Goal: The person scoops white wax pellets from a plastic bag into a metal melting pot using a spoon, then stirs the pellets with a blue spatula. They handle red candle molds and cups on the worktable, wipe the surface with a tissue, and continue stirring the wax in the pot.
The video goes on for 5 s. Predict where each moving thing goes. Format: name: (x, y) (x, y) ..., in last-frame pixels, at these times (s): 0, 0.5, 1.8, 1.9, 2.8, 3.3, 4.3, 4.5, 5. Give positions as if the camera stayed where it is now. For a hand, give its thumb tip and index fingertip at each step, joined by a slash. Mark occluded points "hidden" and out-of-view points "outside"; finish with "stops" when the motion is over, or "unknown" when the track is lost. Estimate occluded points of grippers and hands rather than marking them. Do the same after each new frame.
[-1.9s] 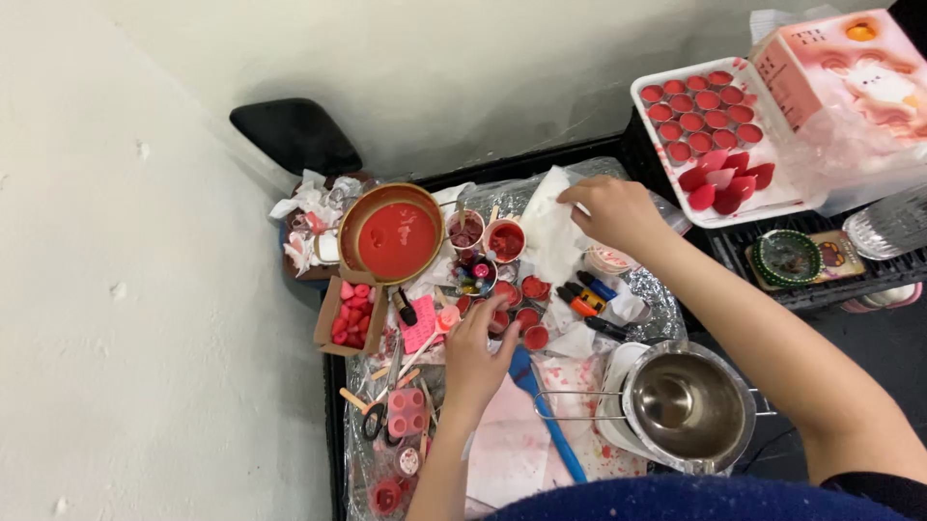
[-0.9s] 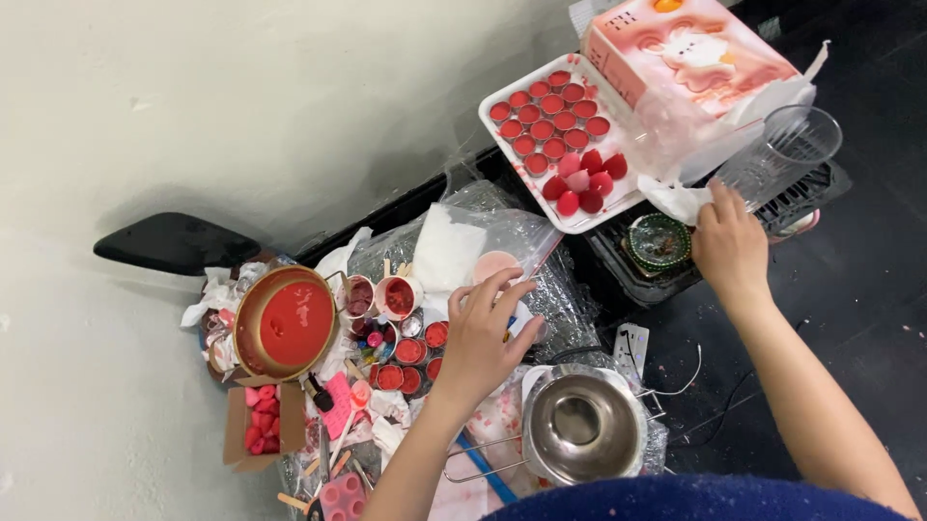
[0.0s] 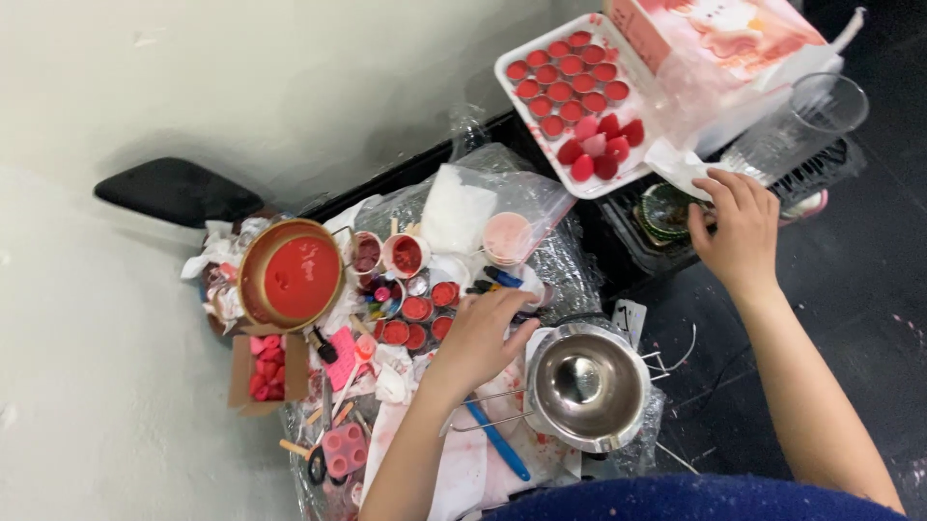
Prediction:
zip bag of white wax pellets: (485, 211) (485, 211) (485, 211) (485, 211) (485, 211) (485, 211) (455, 208) stops
large white tissue: (678, 166) (686, 180) (705, 140) (703, 143) (687, 157) stops
empty clear zip bag: (688, 98) (688, 98) (688, 98) (688, 98) (663, 64) (663, 75) stops
left hand: (535, 327)/(532, 301) (442, 349)/(432, 328) (404, 389)/(381, 383) (389, 391)/(375, 381) (433, 324)/(412, 295) (443, 300)/(432, 278) (448, 233)/(446, 253) (475, 228)/(465, 227) (473, 214)/(483, 219)
right hand: (694, 209)/(699, 187) (589, 234)/(587, 218) (687, 164)/(705, 154) (686, 163)/(702, 166) (687, 133)/(699, 117) (581, 151)/(576, 142) (486, 197)/(482, 191) (479, 219)/(480, 211) (476, 210)/(478, 202)

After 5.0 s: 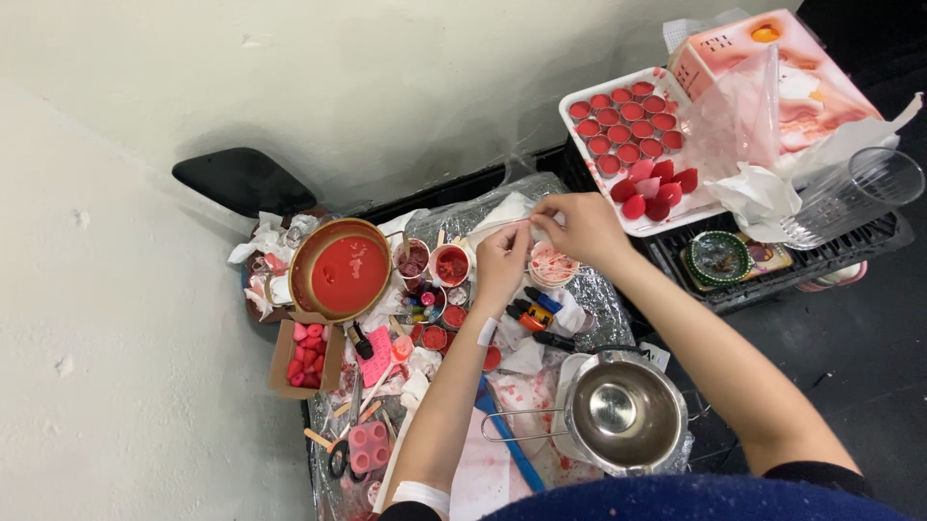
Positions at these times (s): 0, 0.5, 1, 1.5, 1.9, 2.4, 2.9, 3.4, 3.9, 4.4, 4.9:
zip bag of white wax pellets: (510, 217) (515, 225) (514, 215) (481, 203) (464, 297) (408, 359) (426, 391) (456, 368) (414, 361) (317, 388) (338, 383)
left hand: (529, 227)/(536, 233) (537, 235)/(541, 248) (526, 249)/(525, 273) (416, 260)/(467, 245) (381, 323)/(444, 294) (328, 388)/(368, 360) (329, 386)/(367, 361) (354, 364)/(402, 342) (321, 369)/(364, 343) (209, 457)/(241, 406) (232, 439)/(264, 393)
right hand: (534, 223)/(536, 216) (540, 193)/(539, 191) (534, 164)/(538, 160) (489, 161)/(491, 155) (449, 221)/(446, 218) (460, 309)/(458, 297) (493, 434)/(438, 383) (450, 435)/(411, 336) (478, 374)/(459, 361) (399, 377)/(376, 368) (368, 370)/(359, 358)

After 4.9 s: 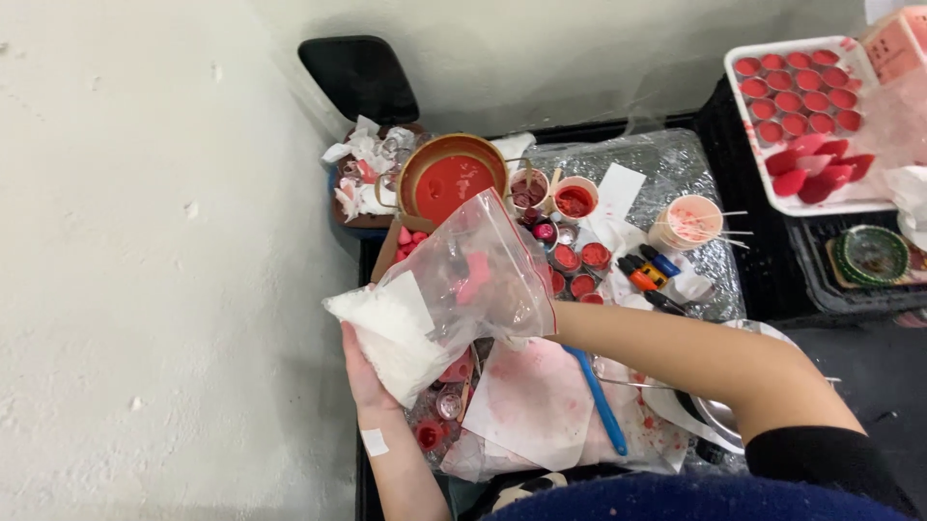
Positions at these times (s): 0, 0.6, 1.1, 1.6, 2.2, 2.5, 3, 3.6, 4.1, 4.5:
zip bag of white wax pellets: (442, 297) (451, 276) (592, 288) (690, 312) (741, 329) (749, 339) (730, 339) (667, 316) (643, 301) (639, 299)
long red-stained plastic spoon: hidden hidden (910, 323) (803, 334) (774, 358) (765, 371) (797, 383) (847, 407) (886, 428) (880, 420)
left hand: (343, 319)/(373, 286) (355, 295)/(394, 264) (493, 251)/(530, 242) (581, 252)/(618, 256) (632, 257)/(668, 275) (659, 266)/(689, 283) (635, 263)/(662, 275) (588, 245)/(613, 252) (571, 236)/(596, 243) (563, 232)/(587, 232)
right hand: (474, 291)/(466, 278) (640, 272)/(652, 263) (903, 307)/(915, 304) (850, 348)/(840, 324) (816, 379)/(813, 358) (789, 384)/(781, 375) (842, 398)/(834, 394) (904, 417)/(885, 409) outside/(926, 429) (926, 438)/(916, 423)

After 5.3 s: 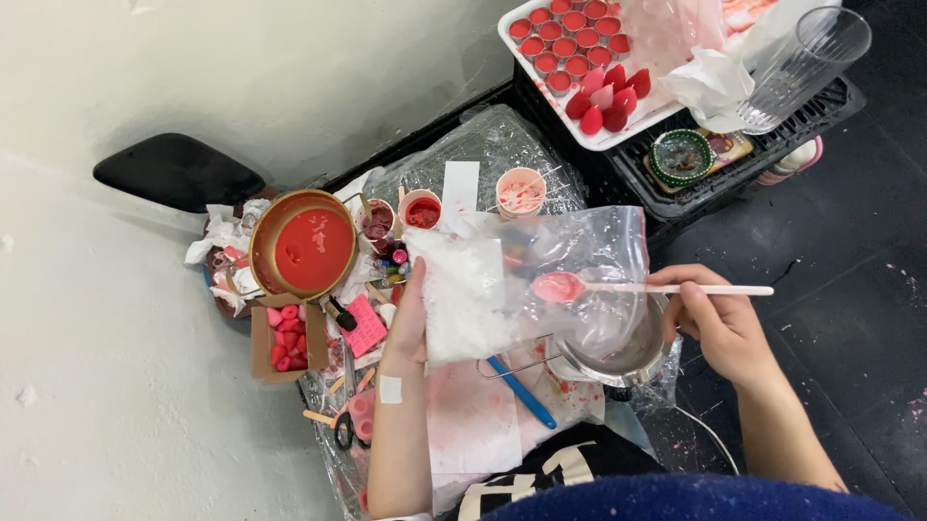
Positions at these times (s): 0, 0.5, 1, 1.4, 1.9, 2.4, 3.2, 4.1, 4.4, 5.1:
zip bag of white wax pellets: (524, 287) (547, 286) (584, 297) (584, 301) (581, 297) (565, 298) (527, 294) (502, 292) (499, 290) (429, 285)
long red-stained plastic spoon: (645, 288) (631, 282) (613, 292) (616, 319) (629, 304) (691, 297) (720, 307) (723, 309) (733, 305) (728, 295)
left hand: (420, 262)/(456, 254) (441, 260)/(480, 252) (469, 265)/(513, 262) (475, 262)/(513, 257) (472, 262)/(510, 260) (463, 259)/(497, 257) (428, 260)/(465, 258) (407, 263)/(443, 251) (401, 264)/(439, 253) (339, 294)/(373, 270)
right hand: (689, 283)/(654, 280) (676, 287)/(687, 292) (657, 305)/(661, 295) (654, 332)/(644, 320) (669, 305)/(667, 304) (733, 295)/(739, 300) (766, 302)/(769, 305) (765, 311)/(770, 316) (777, 304)/(779, 309) (770, 287)/(772, 292)

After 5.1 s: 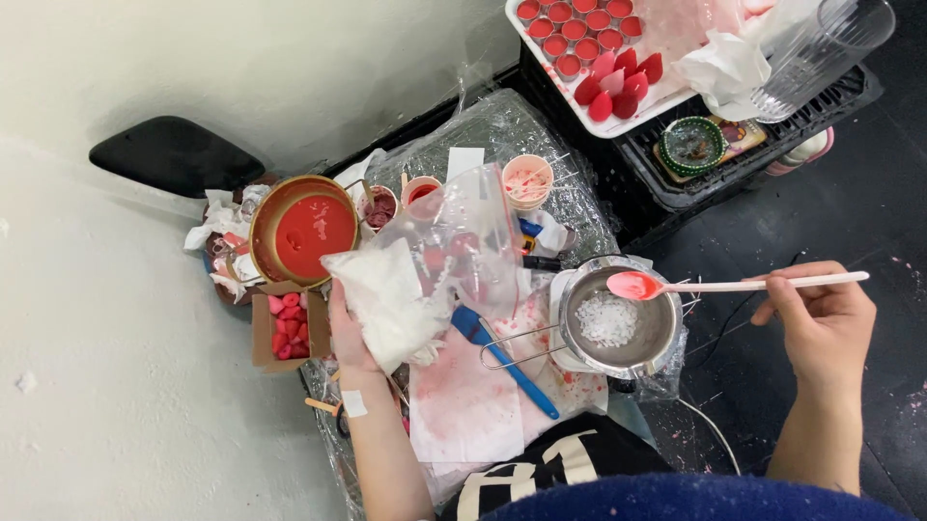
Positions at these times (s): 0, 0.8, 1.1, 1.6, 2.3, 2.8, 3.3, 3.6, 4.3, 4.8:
zip bag of white wax pellets: (427, 272) (395, 278) (387, 279) (371, 284) (388, 279) (400, 285) (405, 289) (415, 291) (414, 301) (417, 283)
long red-stained plastic spoon: (731, 285) (729, 276) (726, 278) (718, 278) (726, 284) (732, 272) (703, 254) (597, 235) (478, 261) (439, 243)
left hand: (335, 280)/(370, 256) (313, 317)/(339, 282) (306, 321)/(335, 284) (298, 336)/(321, 298) (312, 326)/(341, 292) (323, 324)/(352, 292) (329, 329)/(358, 297) (337, 329)/(369, 298) (343, 332)/(378, 301) (360, 331)/(384, 307)
right hand: (775, 277)/(776, 282) (771, 272)/(776, 279) (764, 269)/(769, 279) (752, 272)/(755, 276) (758, 278)/(763, 282) (770, 267)/(771, 270) (742, 234)/(748, 242) (628, 218)/(631, 210) (490, 264)/(483, 241) (427, 254)/(426, 245)

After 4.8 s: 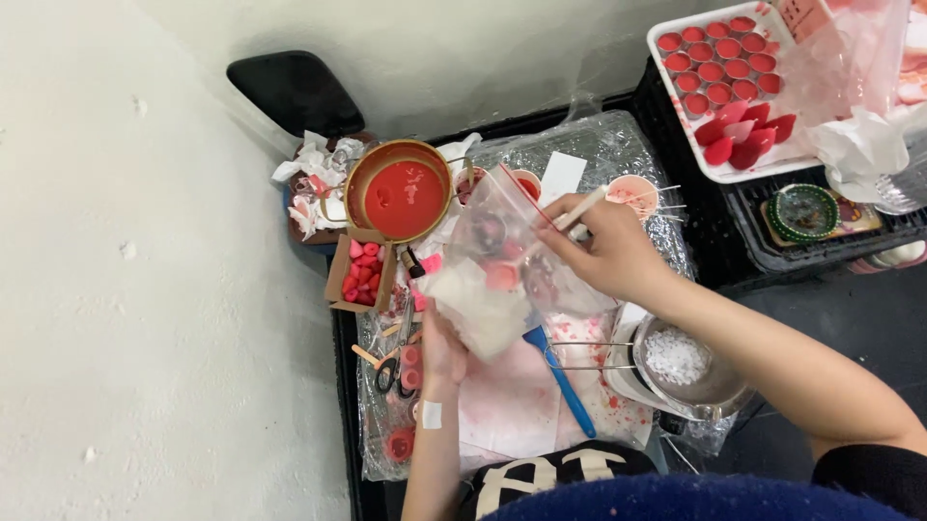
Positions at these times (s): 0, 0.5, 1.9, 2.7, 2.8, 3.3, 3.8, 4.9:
zip bag of white wax pellets: (507, 268) (580, 180) (615, 147) stops
long red-stained plastic spoon: (547, 234) (659, 121) (833, 114) (472, 242) (469, 248) (473, 271) stops
blue spatula: (559, 376) (559, 376) (559, 376) (559, 376) (559, 376) (559, 376) (559, 376) (524, 356)
steel melting pot with wire handle: (694, 362) (694, 362) (694, 362) (694, 362) (694, 362) (694, 362) (688, 347) (687, 343)
left hand: (429, 299)/(453, 283) (501, 255)/(492, 230) (556, 197)/(546, 168) (482, 336)/(467, 314) (484, 341)/(471, 318) (467, 327)/(456, 314) (535, 368)/(551, 358) (529, 371)/(537, 357)
right hand: (540, 241)/(540, 232) (665, 104)/(665, 96) (875, 91)/(869, 101) (476, 239)/(480, 234) (467, 253)/(472, 243) (514, 267)/(484, 247) (696, 290)/(675, 273) (701, 341)/(709, 331)

